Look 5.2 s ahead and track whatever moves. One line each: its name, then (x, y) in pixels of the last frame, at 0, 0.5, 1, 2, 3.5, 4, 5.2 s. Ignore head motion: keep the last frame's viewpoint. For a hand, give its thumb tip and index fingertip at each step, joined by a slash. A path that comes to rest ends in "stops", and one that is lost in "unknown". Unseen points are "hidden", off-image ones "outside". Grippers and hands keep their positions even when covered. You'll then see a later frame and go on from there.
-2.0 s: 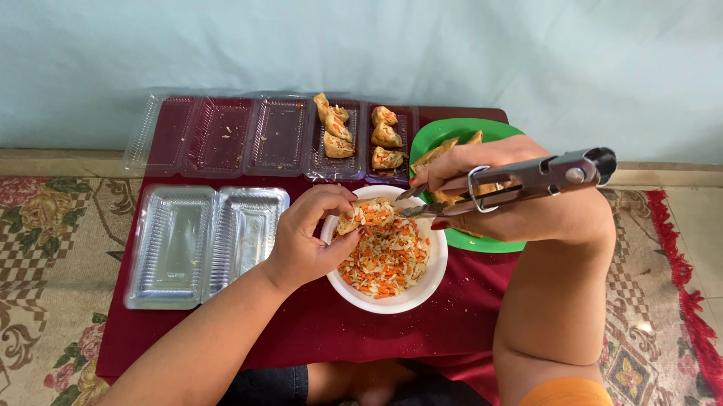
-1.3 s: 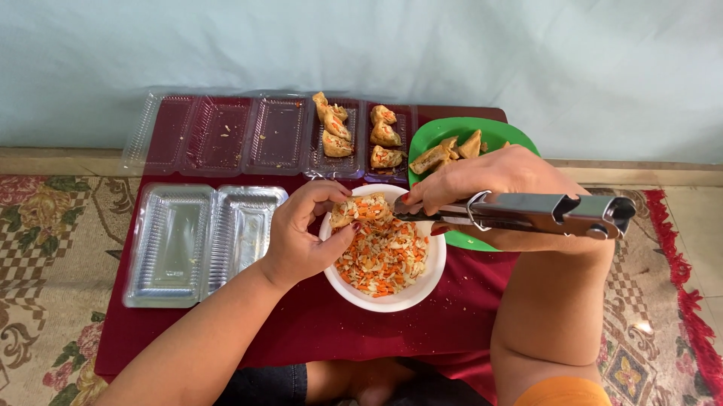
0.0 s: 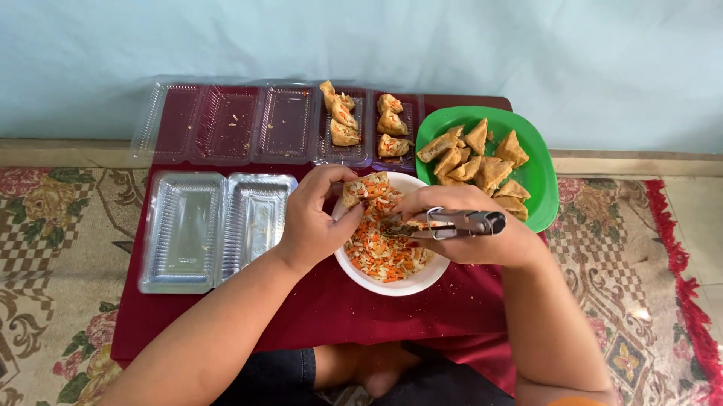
metal tongs: (443, 224) (447, 202) (527, 185) (528, 185) (525, 140) (486, 165) (486, 165)
stuffed fried tofu triangle: (365, 189) (368, 190) (371, 199) (372, 199) (370, 201) (374, 203) (382, 232)
left hand: (359, 203)/(353, 177) (355, 203)/(353, 179) (358, 210)/(360, 182) (362, 210)/(364, 184) (360, 212)/(366, 185) (364, 214)/(365, 186) (378, 239)/(384, 217)
right hand: (416, 240)/(400, 220) (402, 243)/(405, 215) (464, 204)/(496, 174) (468, 204)/(499, 171) (508, 151)/(518, 133) (491, 152)/(524, 129) (382, 234)/(374, 218)

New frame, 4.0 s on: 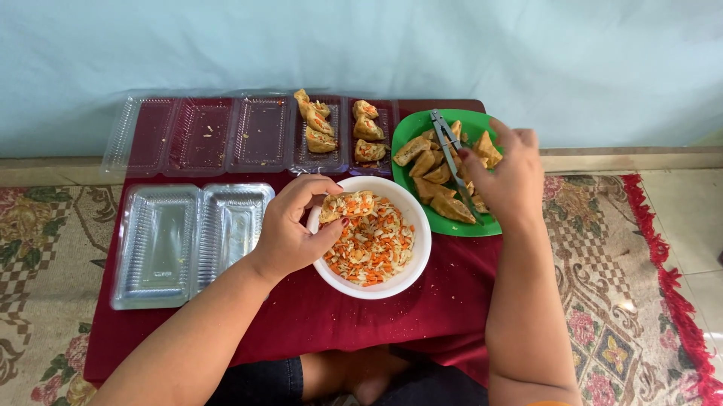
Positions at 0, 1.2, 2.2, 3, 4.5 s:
stuffed fried tofu triangle: (347, 206) (357, 235) (355, 253) stops
left hand: (338, 219)/(337, 190) (352, 243)/(356, 221) (347, 257)/(346, 244) (352, 259)/(354, 229) (344, 261)/(341, 233)
right hand: (463, 151)/(494, 128) (357, 238)/(350, 223) (358, 229)/(350, 238) (352, 248)/(346, 233) (354, 245)/(349, 229)

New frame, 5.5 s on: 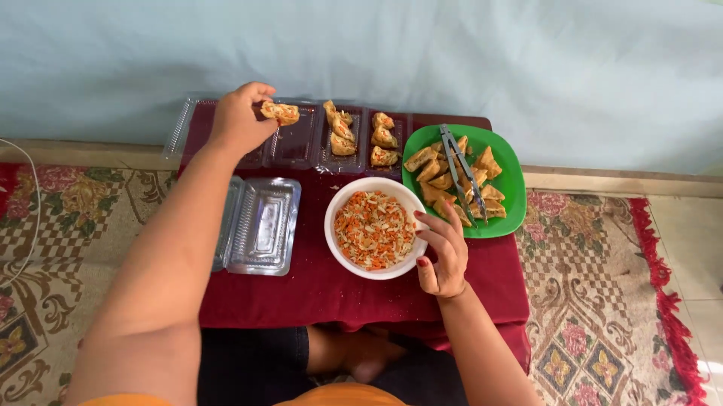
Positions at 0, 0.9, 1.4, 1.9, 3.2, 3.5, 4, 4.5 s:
metal tongs: (461, 174) (461, 174) (461, 174) (461, 174) (584, 183) (544, 190) (523, 215) (548, 193)
stuffed fried tofu triangle: (280, 113) (296, 107) stops
fried tofu triangle: (490, 209) (490, 209) (490, 209) (490, 209) (490, 209) (490, 209) (487, 210) (436, 195)
left hand: (272, 125)/(273, 96) (291, 123)/(294, 91) (287, 115)/(292, 85) (345, 188)/(348, 192) (295, 216)/(331, 198) (296, 217)/(332, 201) (297, 217)/(334, 202) (381, 236)/(379, 194)
right hand: (424, 264)/(417, 236) (421, 250)/(419, 235) (419, 248)/(419, 235) (460, 181)/(478, 147) (538, 192)/(567, 169) (497, 204)/(521, 177) (499, 220)/(508, 199) (484, 199)/(521, 174)

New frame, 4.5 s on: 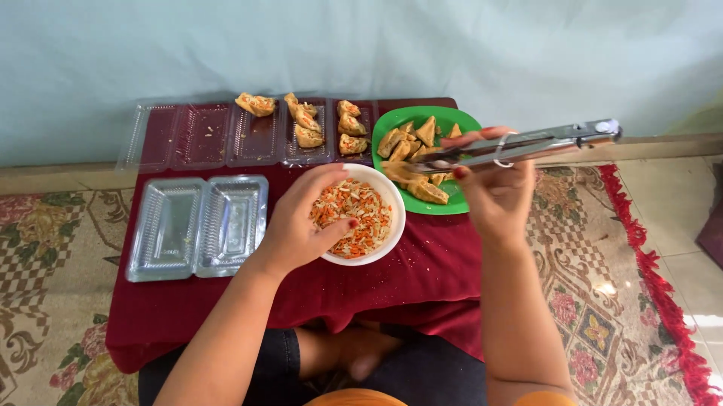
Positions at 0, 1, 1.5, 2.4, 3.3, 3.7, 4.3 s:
metal tongs: (511, 148) (363, 177) (358, 167) (376, 150) (412, 133) (405, 134) (396, 146)
fried tofu triangle: (404, 171) (325, 159) (322, 159) (325, 167) (335, 183) (327, 181) (324, 171)
left hand: (351, 218)/(344, 175) (326, 166)/(321, 147) (324, 165)/(320, 147) (318, 177)/(322, 153) (328, 189)/(333, 165) (325, 190)/(321, 173) (320, 173)/(319, 169)
right hand: (451, 167)/(484, 137) (359, 220)/(354, 207) (349, 206)/(349, 185) (383, 194)/(387, 157) (412, 166)/(444, 134) (401, 169)/(433, 136) (390, 182)/(420, 151)

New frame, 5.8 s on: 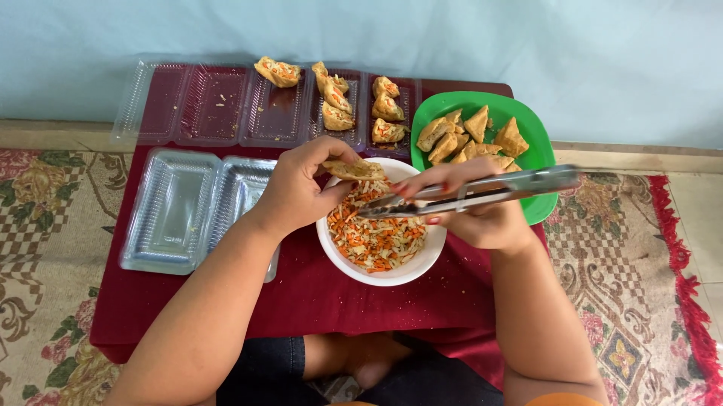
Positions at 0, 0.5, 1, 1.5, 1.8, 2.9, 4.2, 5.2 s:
metal tongs: (465, 193) (509, 183) (526, 176) (464, 190) (537, 171) (532, 170) (499, 182) (487, 163)
fried tofu triangle: (354, 170) (356, 176) (353, 166) (353, 165) (364, 179) (356, 177) (349, 178) (337, 147)
left hand: (351, 182)/(355, 160) (353, 181)/(358, 169) (355, 182)/(349, 163) (354, 182)/(346, 161) (358, 187)/(356, 170) (356, 183)/(352, 171) (355, 180)/(352, 172) (344, 169)/(325, 140)
right hand: (423, 216)/(449, 198) (457, 197)/(503, 168) (474, 208)/(514, 162) (428, 207)/(441, 181) (487, 190)/(531, 159) (483, 191)/(531, 159) (452, 197)/(491, 168) (451, 193)/(480, 149)

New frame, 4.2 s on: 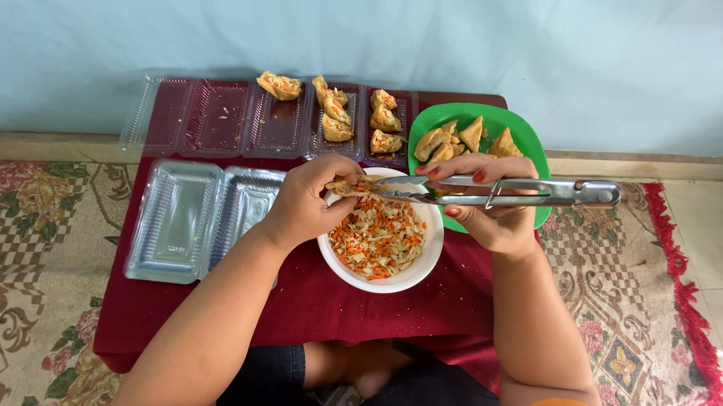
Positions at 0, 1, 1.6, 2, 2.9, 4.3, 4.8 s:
metal tongs: (494, 191) (483, 173) (453, 182) (477, 174) (507, 183) (493, 181) (459, 203)
fried tofu triangle: (350, 187) (339, 158) (290, 249) (309, 222) (362, 203) (357, 195) (362, 193)
left hand: (355, 190)/(353, 182) (345, 179)/(327, 151) (317, 265)/(281, 250) (330, 240)/(298, 220) (352, 213)/(353, 199) (350, 202)/(358, 186) (348, 198)/(355, 183)
right hand: (449, 206)/(486, 178) (449, 202)/(475, 159) (423, 206)/(436, 176) (443, 198)/(464, 163) (466, 202)/(502, 170) (455, 196)/(488, 168) (427, 227)/(438, 203)

